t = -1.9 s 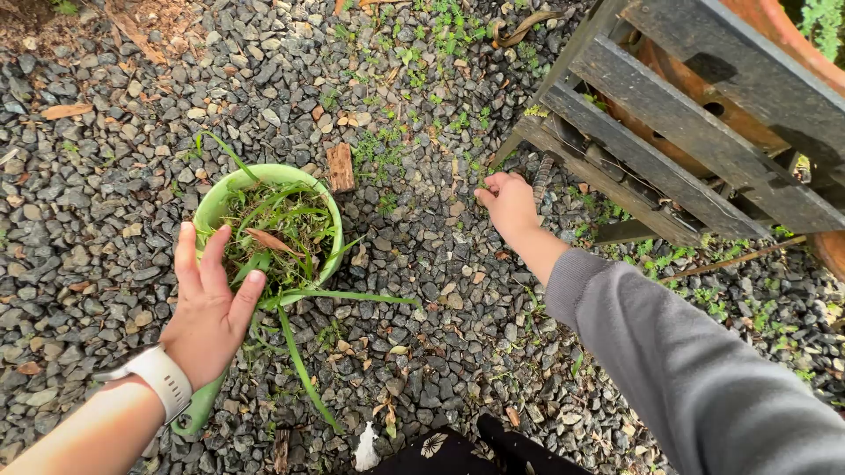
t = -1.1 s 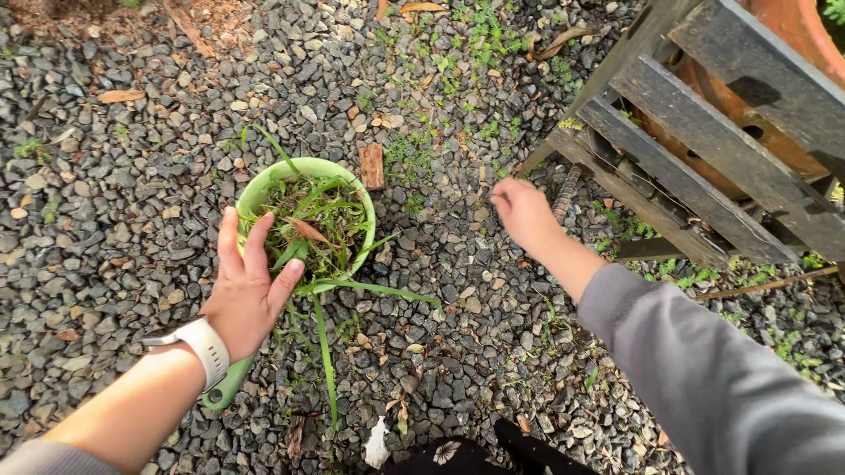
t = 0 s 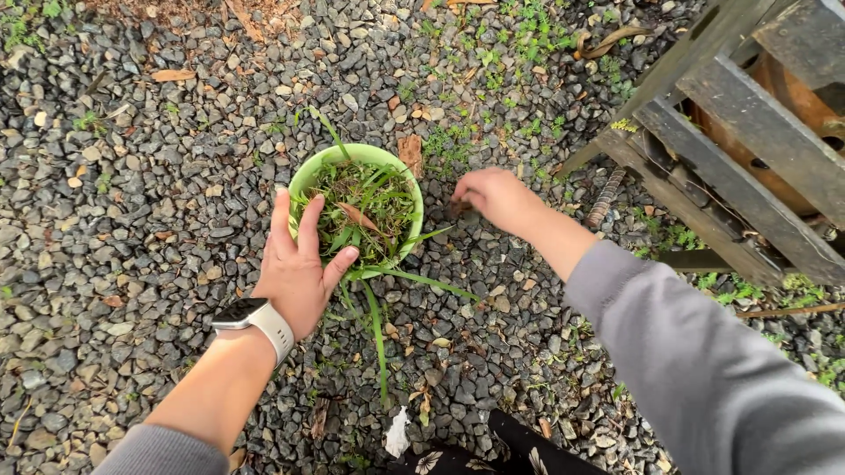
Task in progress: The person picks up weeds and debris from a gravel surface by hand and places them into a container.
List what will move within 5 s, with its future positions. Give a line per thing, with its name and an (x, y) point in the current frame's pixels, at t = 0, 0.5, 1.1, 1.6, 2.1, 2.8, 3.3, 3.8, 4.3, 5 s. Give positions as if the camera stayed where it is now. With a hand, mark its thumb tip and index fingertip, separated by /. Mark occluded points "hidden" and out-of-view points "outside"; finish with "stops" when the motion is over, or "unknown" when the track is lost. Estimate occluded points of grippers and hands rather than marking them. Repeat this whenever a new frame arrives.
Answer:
small green weed sprigs: (458, 206) (473, 201) (487, 181) (502, 160) hidden hidden hidden hidden hidden hidden
left hand: (351, 252)/(311, 196) (353, 251)/(312, 196) (352, 255)/(311, 198) (355, 259)/(313, 201) (352, 262)/(305, 204) (357, 251)/(315, 192) (196, 145)/(166, 82) (313, 254)/(270, 189) (292, 196)/(235, 126) (175, 233)/(136, 231)
right hand: (465, 198)/(458, 195) (475, 210)/(473, 194) (480, 213)/(478, 213) (487, 160)/(488, 155) (450, 114)/(444, 99) (435, 143)/(433, 125) (445, 143)/(439, 137) (470, 139)/(472, 136) (419, 123)/(405, 102) (433, 175)/(431, 165)

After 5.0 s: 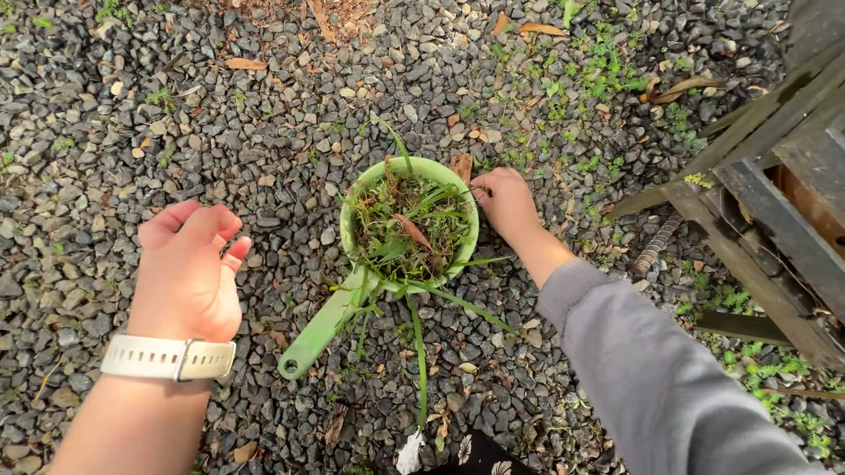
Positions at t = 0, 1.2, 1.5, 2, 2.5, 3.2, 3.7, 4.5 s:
left hand: (224, 214)/(187, 206) (326, 253)/(316, 231) (326, 251)/(322, 235) (326, 249)/(325, 235) (331, 246)/(340, 217) (345, 246)/(347, 198) (287, 263)/(301, 229) (300, 352)/(312, 322)
right hand: (474, 194)/(474, 184) (487, 177)/(484, 174) (501, 176)/(490, 169) (507, 173)/(495, 160) (494, 124)/(495, 115) (415, 375)/(424, 376) (408, 340)/(396, 314) (392, 321)/(392, 313)

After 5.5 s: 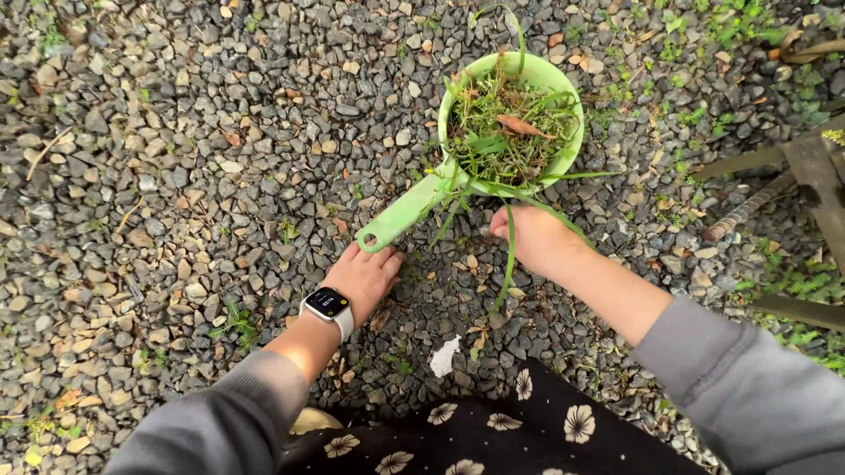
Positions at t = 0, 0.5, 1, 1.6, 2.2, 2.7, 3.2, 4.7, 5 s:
left hand: (395, 278)/(401, 253) (380, 272)/(393, 259) (397, 280)/(400, 258) (388, 274)/(393, 267) (355, 263)/(360, 248) (366, 262)/(358, 257) (355, 310)/(365, 297) (372, 311)/(376, 299) (370, 291)/(365, 287)
right hand: (499, 232)/(500, 231) (484, 256)/(459, 238) (481, 259)/(462, 245) (489, 245)/(490, 239) (444, 284)/(417, 275) (436, 297)/(422, 287) (439, 266)/(422, 250) (413, 241)/(402, 238) (415, 246)/(397, 236)

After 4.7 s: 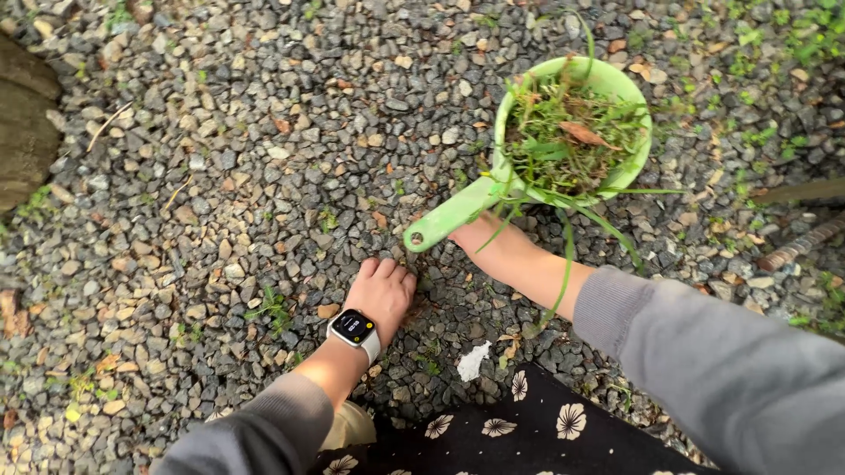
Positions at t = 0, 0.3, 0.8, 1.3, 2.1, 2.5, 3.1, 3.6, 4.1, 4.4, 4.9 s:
weed clump with soil-covered roots: (273, 309) (273, 309) (273, 309) (273, 309) (273, 309) (273, 309) (273, 309) (274, 317) (272, 313) (252, 282) (277, 322)
left hand: (399, 294)/(404, 283) (400, 274)/(394, 270) (396, 226)/(396, 221) (418, 128)/(410, 125) (467, 117)/(475, 68) (326, 218)/(328, 199) (263, 339)/(249, 299) (260, 325)/(270, 310) (254, 322)/(267, 308) (223, 271)/(234, 265) (281, 350)/(277, 321)
right hand: (448, 229)/(437, 225) (449, 234)/(432, 222) (476, 220)/(475, 232) (651, 265)/(651, 260) (556, 225)/(562, 220) (445, 369)/(409, 358) (447, 363)/(428, 357) (448, 351)/(428, 342) stops

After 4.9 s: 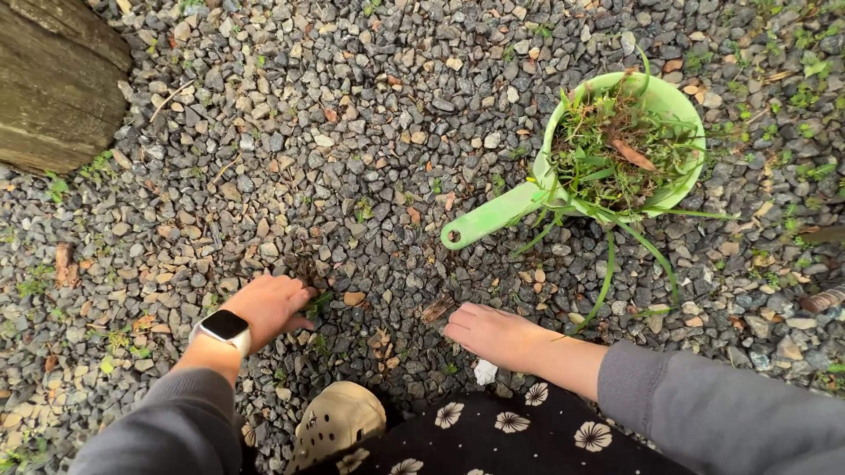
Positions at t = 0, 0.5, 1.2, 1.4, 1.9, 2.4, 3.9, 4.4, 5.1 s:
weed clump with soil-covered roots: (313, 296) (314, 288) (332, 203) (341, 131) (363, 196) (369, 203) (407, 119) (619, 120) (629, 113)
left hand: (311, 324)/(310, 297) (293, 310)/(316, 292) (325, 207)/(326, 196) (344, 146)/(339, 143) (372, 213)/(363, 194) (364, 217)/(365, 203) (414, 121)/(401, 118) (603, 163)/(626, 136) (544, 133)/(539, 120)
right hand: (469, 346)/(453, 337) (472, 345)/(459, 338) (488, 348)/(475, 337) (498, 352)/(485, 341) (503, 354)/(498, 344) (503, 353)/(496, 342) (505, 310)/(501, 303) (530, 352)/(530, 344) (482, 301)/(485, 297)

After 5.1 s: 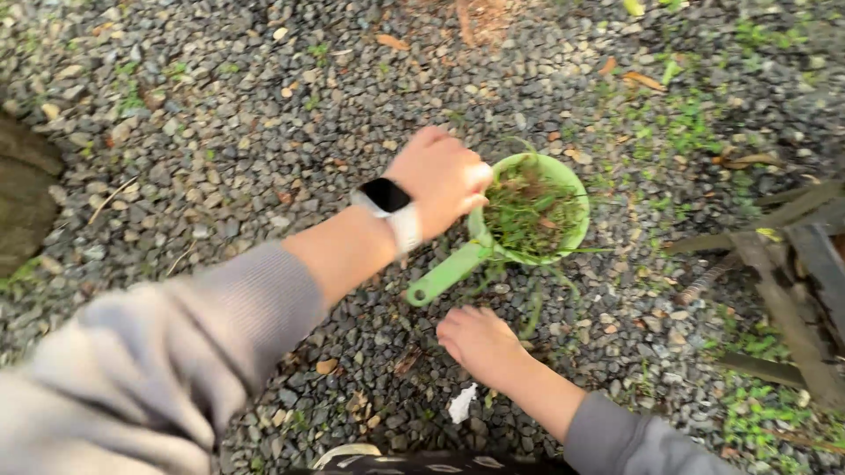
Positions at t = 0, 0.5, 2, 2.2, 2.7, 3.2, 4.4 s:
left hand: (480, 203)/(474, 193) (362, 271)/(360, 241) (345, 252)/(343, 244) stops
right hand: (447, 346)/(448, 341) (435, 328)/(433, 318) (383, 236)/(382, 228) (388, 237)/(388, 230) (388, 236)/(383, 225) (380, 245)/(378, 232) (428, 229)/(428, 212)

